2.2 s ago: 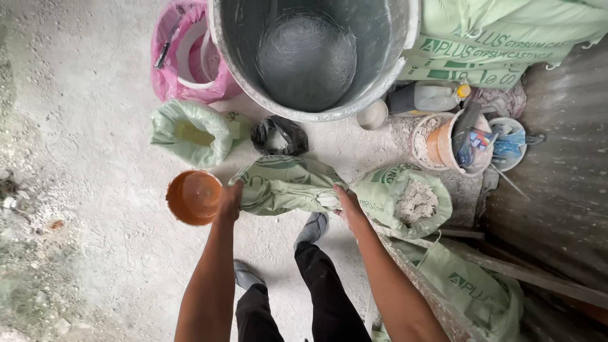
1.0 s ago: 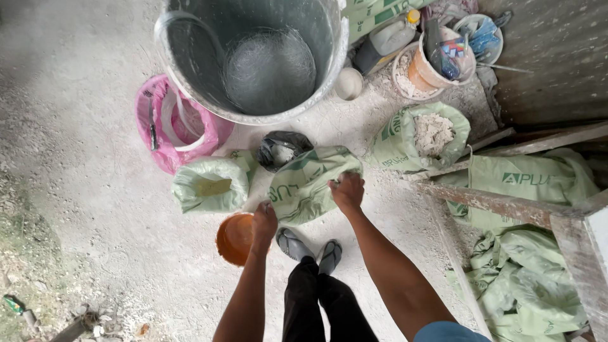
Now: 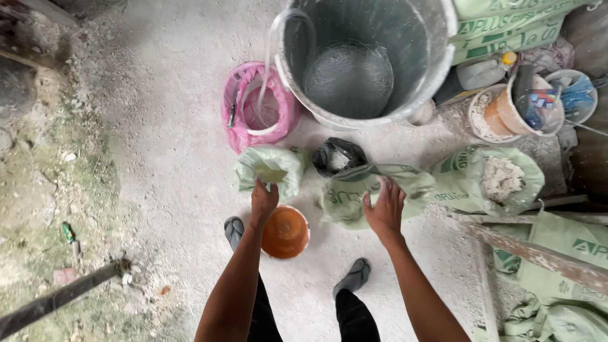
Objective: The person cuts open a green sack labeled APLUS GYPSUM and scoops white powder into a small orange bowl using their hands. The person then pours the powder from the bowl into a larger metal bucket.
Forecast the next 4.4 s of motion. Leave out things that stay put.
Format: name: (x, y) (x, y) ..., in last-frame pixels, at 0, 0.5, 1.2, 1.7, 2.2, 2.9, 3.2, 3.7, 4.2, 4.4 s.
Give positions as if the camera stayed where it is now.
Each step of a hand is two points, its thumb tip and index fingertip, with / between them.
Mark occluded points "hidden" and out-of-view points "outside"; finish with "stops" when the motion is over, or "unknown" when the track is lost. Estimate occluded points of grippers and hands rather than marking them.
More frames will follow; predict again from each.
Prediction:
knife with dark handle: (234, 106) (234, 107) (233, 148) (422, 173) (435, 179) (400, 169) (399, 174) (430, 181) (414, 176) (419, 184)
left hand: (276, 178)/(260, 167) (240, 127)/(241, 119) (232, 152)/(225, 146) (416, 177)/(420, 170) (441, 185)/(436, 180) (403, 173)/(404, 172) (404, 177)/(404, 175) (438, 185)/(431, 189) (420, 180)/(417, 184) (426, 189)/(421, 191)
right hand: (367, 194)/(379, 176) (313, 217)/(323, 209) (404, 251)/(409, 246) (394, 210)/(400, 202) (389, 209)/(394, 202) (407, 210)/(406, 210) (386, 202)/(403, 203) (387, 217)/(391, 211) (394, 217)/(393, 210) (394, 218)/(395, 210)

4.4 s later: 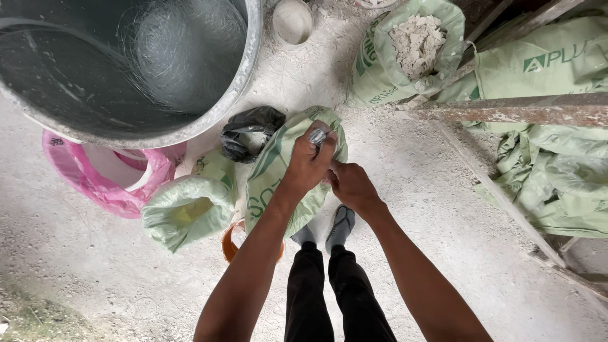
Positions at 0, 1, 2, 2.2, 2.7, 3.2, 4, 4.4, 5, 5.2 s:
knife with dark handle: (319, 141) (266, 161) (292, 170) (307, 162) (361, 149) (356, 136) (334, 153) (321, 143) (332, 141) (321, 139)
left hand: (334, 134)/(331, 140) (260, 163)/(265, 149) (283, 197)/(280, 178) (310, 167)/(308, 158) (338, 152)/(356, 136) (337, 153)/(344, 135) (324, 165)/(323, 152) (322, 163)/(315, 161) (334, 156)/(323, 152) (328, 151)/(313, 149)
right hand: (331, 176)/(327, 166) (310, 168)/(330, 159) (344, 167)/(347, 169) (347, 165)/(347, 170) (331, 165)/(345, 152) (330, 161)/(341, 151) (325, 164)/(329, 152) (325, 160)/(332, 151) (330, 156)/(332, 154) (332, 150)/(332, 149)

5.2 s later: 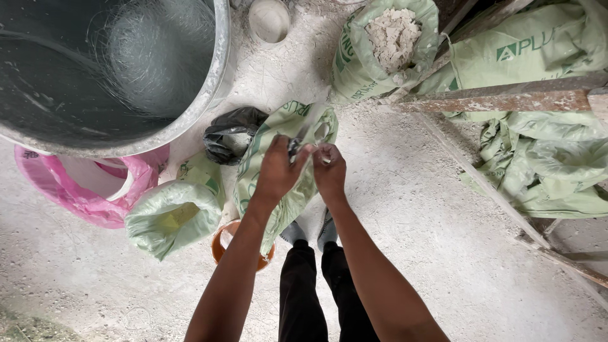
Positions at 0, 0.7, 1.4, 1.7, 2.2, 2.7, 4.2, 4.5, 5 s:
knife with dark handle: (300, 138) (293, 154) (303, 158) (307, 159) (317, 147) (325, 146) (327, 142) (303, 156) (306, 177)
left hand: (308, 149)/(293, 148) (286, 163)/(286, 159) (299, 157)/(296, 158) (306, 154)/(308, 156) (315, 151)/(314, 143) (323, 157)/(319, 146) (334, 152)/(321, 143) (303, 160)/(299, 156) (296, 181)/(306, 175)
right hand: (313, 148)/(313, 147) (309, 148)/(319, 152) (330, 162)/(332, 167) (322, 168)/(328, 172) (337, 179)/(334, 186) (318, 161)/(316, 159) (335, 166)/(333, 166) (333, 164)/(338, 170) (321, 185)/(317, 192)

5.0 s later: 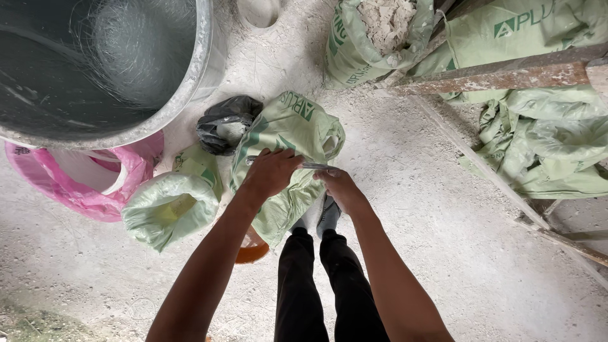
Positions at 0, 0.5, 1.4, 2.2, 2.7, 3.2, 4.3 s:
knife with dark handle: (300, 164) (307, 163) (303, 146) (332, 196) (282, 162) (286, 164) (317, 125)
left hand: (290, 168)/(300, 162) (299, 164)/(312, 162) (312, 157)/(301, 142) (326, 202)/(325, 201) (283, 176)/(274, 171) (293, 171)/(281, 167) (323, 138)/(312, 130)
right hand: (317, 173)/(313, 179) (328, 174)/(320, 183) (351, 164)/(346, 166) (379, 177)/(370, 185) (422, 101)/(447, 80) (404, 120)/(414, 105) (310, 155)/(313, 150)

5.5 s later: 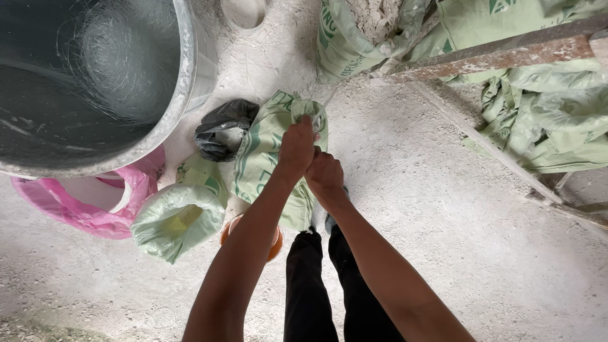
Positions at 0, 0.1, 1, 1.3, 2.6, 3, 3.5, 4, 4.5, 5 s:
green APLUS gypsum sack: (279, 160) (280, 158) (283, 157) (285, 158) (282, 161) (282, 159) (282, 158) (277, 163) (274, 165) (294, 169)
knife with dark handle: (316, 114) (317, 114) (292, 159) (294, 159) (312, 131) (313, 131) (315, 127) (244, 212) (263, 220) (335, 241)
left hand: (320, 130)/(310, 125) (321, 130)/(311, 124) (287, 165)/(293, 153) (289, 160)/(302, 151) (324, 139)/(308, 130) (321, 141)/(311, 136) (319, 140)/(308, 134) (248, 202)/(253, 201) (256, 196)/(266, 210) (302, 214)/(302, 216)
right hand: (306, 156)/(313, 156) (306, 154)/(311, 157) (313, 156)/(318, 165) (317, 159)/(322, 166) (307, 153)/(314, 140) (309, 139)/(312, 135) (306, 149)/(312, 147) (300, 141)/(317, 141) (300, 118)/(293, 134) (312, 125)/(328, 127)

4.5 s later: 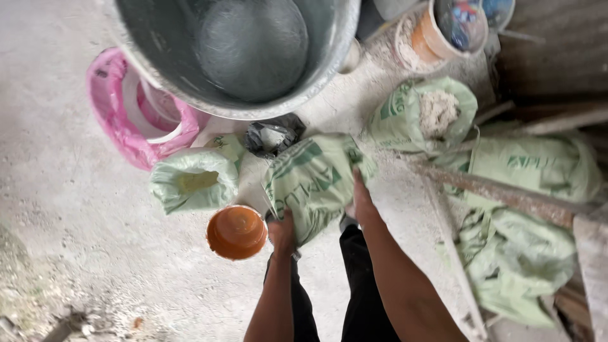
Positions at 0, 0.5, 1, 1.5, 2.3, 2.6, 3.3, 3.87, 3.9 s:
green APLUS gypsum sack: (315, 185) (328, 196) (337, 212) (318, 212) (284, 190) (289, 188) (303, 195) (299, 194) (298, 193)
knife with dark handle: (278, 223) (327, 272) (380, 293) (419, 253) (303, 249) (293, 204) (276, 188) (270, 189) (270, 188)
left hand: (286, 201)/(284, 216) (314, 235)/(308, 237) (365, 250)/(361, 251) (387, 220)/(392, 219) (305, 251)/(300, 239) (290, 211)/(285, 197) (284, 195)/(272, 188) (285, 190)/(270, 183) (285, 189)/(268, 182)
right hand: (356, 163)/(338, 170) (362, 173)/(365, 180) (342, 189)/(359, 188) (305, 216)/(330, 205) (323, 204)/(316, 177) (338, 183)/(342, 167) (297, 210)/(293, 202) (292, 199)/(290, 196) (292, 198)/(291, 194)

